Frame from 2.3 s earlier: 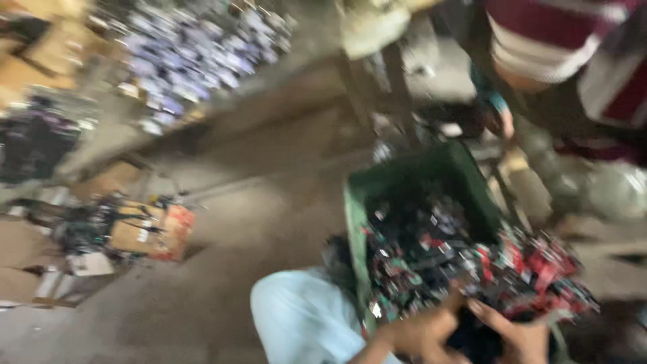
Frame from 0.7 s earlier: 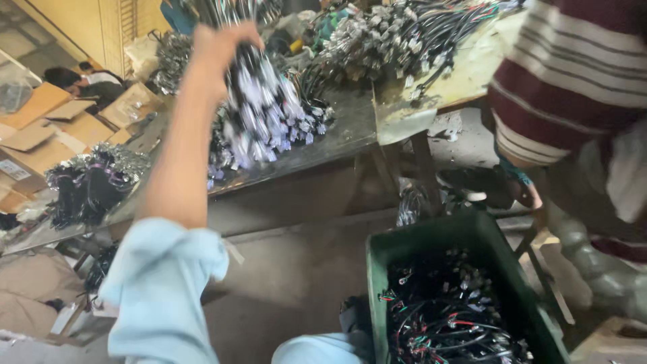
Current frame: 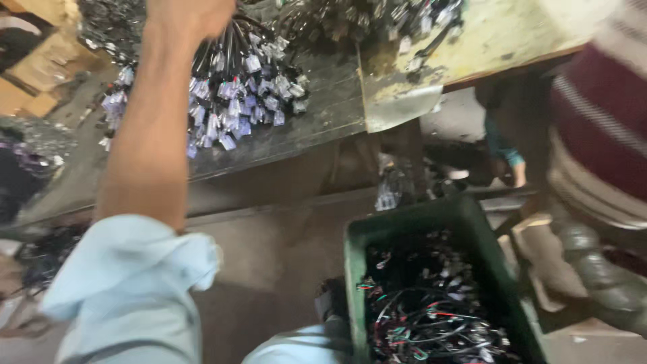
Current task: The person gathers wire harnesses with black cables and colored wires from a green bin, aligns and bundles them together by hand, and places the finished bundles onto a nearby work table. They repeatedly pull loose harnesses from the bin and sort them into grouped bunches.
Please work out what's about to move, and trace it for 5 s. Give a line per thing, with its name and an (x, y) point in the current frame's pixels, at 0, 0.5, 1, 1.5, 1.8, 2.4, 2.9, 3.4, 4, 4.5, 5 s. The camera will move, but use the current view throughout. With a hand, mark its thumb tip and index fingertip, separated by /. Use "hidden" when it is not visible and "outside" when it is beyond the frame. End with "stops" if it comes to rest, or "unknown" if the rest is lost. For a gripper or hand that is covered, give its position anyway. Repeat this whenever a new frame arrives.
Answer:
bundle of black wire harnesses: (193, 27) (208, 55) hidden hidden hidden hidden hidden hidden hidden hidden hidden
black harness with colored wires: hidden hidden hidden hidden hidden hidden (401, 317) (439, 355) hidden hidden hidden
black harness with colored wires: hidden hidden hidden hidden hidden hidden hidden hidden outside (468, 360) hidden

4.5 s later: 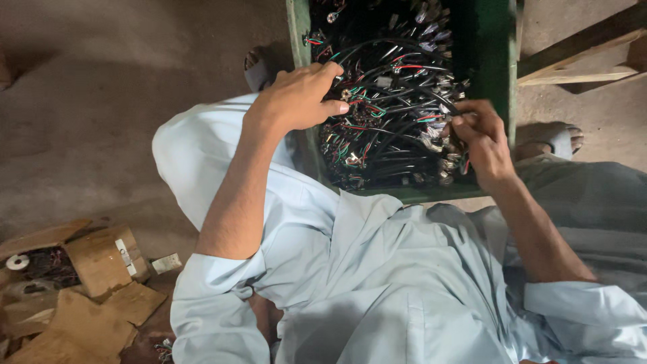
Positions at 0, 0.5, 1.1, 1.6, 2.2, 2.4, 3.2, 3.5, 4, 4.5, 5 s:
left hand: (344, 108)/(336, 70) (342, 108)/(332, 70) (345, 110)/(335, 74) (341, 104)/(331, 69) (351, 97)/(341, 66) (349, 91)/(334, 62) (345, 97)/(329, 68) (342, 101)/(328, 66) (343, 95)/(329, 61) (338, 87)/(327, 52) outside/(413, 325)
right hand: (458, 117)/(460, 105) (382, 181)/(392, 152) (406, 176)/(393, 122) (403, 163)/(388, 119) (389, 106)/(389, 93) (403, 98)/(403, 85) (402, 170)/(381, 122) (394, 155)/(379, 129) (392, 146)/(373, 116) (397, 150)/(381, 101) (419, 105)/(421, 95)

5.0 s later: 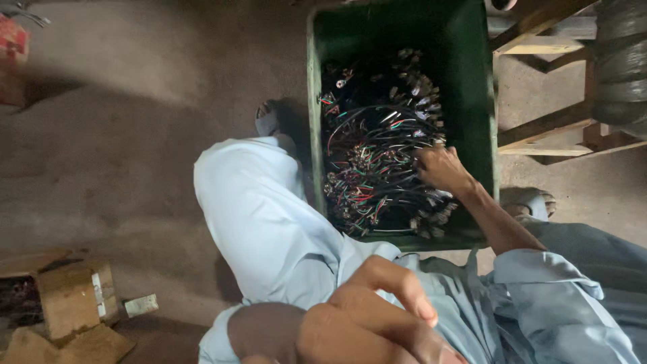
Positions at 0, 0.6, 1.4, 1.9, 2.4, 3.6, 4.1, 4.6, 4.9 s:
black harness with colored wires: hidden hidden (433, 131) (451, 152) (406, 126) hidden hidden hidden hidden
black harness with white connector: hidden hidden hidden hidden hidden hidden (362, 223) (387, 180) (410, 174)
left hand: outside/(449, 342) (439, 356)/(401, 362) (379, 201)/(355, 196) (325, 72)/(309, 50) (326, 76)/(314, 55) (326, 90)/(319, 70) (337, 98)/(331, 77) (330, 109)/(326, 88) (345, 127)/(343, 103)
right hand: (416, 164)/(417, 156) (383, 163)/(388, 160) (424, 143)/(427, 130) (430, 161)/(437, 149) (412, 147)/(420, 143) (403, 196)/(397, 186) (375, 239)/(366, 222) (388, 199)/(395, 208) (435, 211)/(428, 212)

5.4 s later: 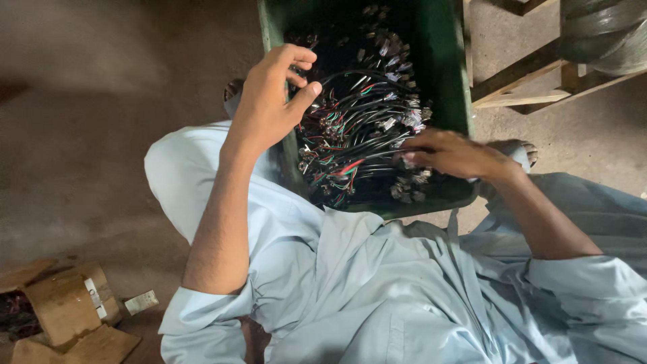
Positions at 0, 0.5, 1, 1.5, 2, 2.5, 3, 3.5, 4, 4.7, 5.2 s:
bundle of black wire harnesses: hidden hidden hidden hidden hidden hidden (367, 156) (368, 152) (381, 161) (419, 146) (400, 122)
black harness with colored wires: hidden hidden (479, 178) (355, 163) hidden hidden hidden hidden hidden hidden hidden
left hand: (318, 88)/(311, 60) (316, 84)/(308, 56) (316, 93)/(308, 64) (313, 91)/(306, 60) (313, 91)/(306, 61) (315, 95)/(308, 64) (316, 98)/(310, 68) (317, 99)/(312, 69) (322, 88)/(316, 60) (423, 178)/(395, 107) (387, 134)/(380, 102)
right hand: (409, 159)/(406, 153) (387, 166)/(387, 152) (457, 194)/(461, 190) (402, 181)/(364, 174) (375, 203)/(380, 193) (385, 175)/(387, 169) (387, 173)/(368, 137) (380, 174)/(364, 148) (386, 178)/(379, 144) (422, 156)/(412, 150) (384, 96)/(386, 107)

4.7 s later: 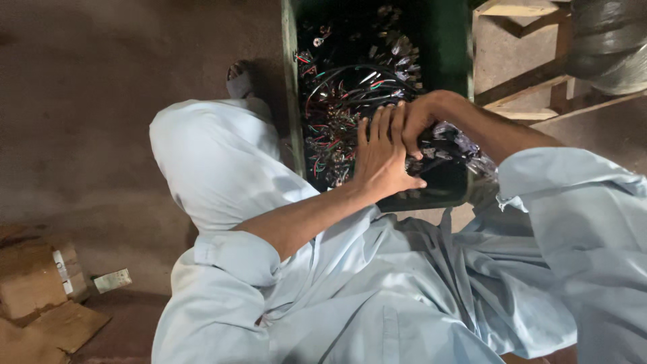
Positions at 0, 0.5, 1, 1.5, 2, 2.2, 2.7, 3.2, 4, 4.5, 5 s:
bundle of black wire harnesses: (417, 150) (401, 123) (327, 91) (316, 95) (314, 114) (313, 124) (311, 124) (317, 98) (369, 101) (383, 112) (391, 107)
left hand: (417, 181)/(400, 107) (386, 135)/(383, 102) (351, 104)/(341, 100) (334, 116)/(324, 102) (326, 143)/(323, 127) (323, 146)/(320, 134) (331, 145)/(331, 129) (325, 118)/(331, 105) (381, 146)/(374, 121) (374, 152)/(387, 135) (380, 162)/(390, 113)
right hand: (418, 160)/(407, 154) (389, 95)/(388, 107) (434, 75)/(431, 85) (365, 112)/(337, 120) (341, 149)/(329, 142) (342, 160)/(333, 153) (342, 120)/(337, 114) (337, 122)/(360, 78) (412, 139)/(438, 67) (433, 147)/(484, 47) (426, 146)/(465, 62)

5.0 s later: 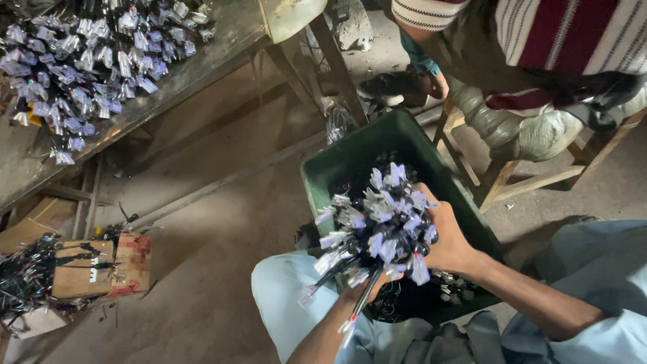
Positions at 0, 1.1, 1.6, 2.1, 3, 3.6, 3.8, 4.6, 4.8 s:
bundle of black wire harnesses: (379, 235) (393, 243) (372, 243) (374, 243) (379, 236) (400, 244) (397, 250) (381, 245) (385, 244)
black harness with ring terminals: hidden hidden hidden (403, 223) (424, 229) (471, 187) (476, 182) (467, 199) (453, 213)
left hand: (400, 273)/(395, 234) (383, 214)/(400, 216) (372, 230)/(373, 217) (374, 227)/(377, 216) (395, 226)/(379, 209) (409, 238)/(406, 220) (397, 231)/(411, 223) (372, 226)/(403, 220) (373, 226)/(404, 220)
right hand: (392, 257)/(393, 201) (410, 252)/(376, 236) (394, 229)/(395, 227) (403, 219)/(401, 222) (403, 236)/(404, 225) (448, 165)/(455, 177) (450, 164)/(458, 171) (444, 194)/(452, 210) (432, 204)/(436, 217)

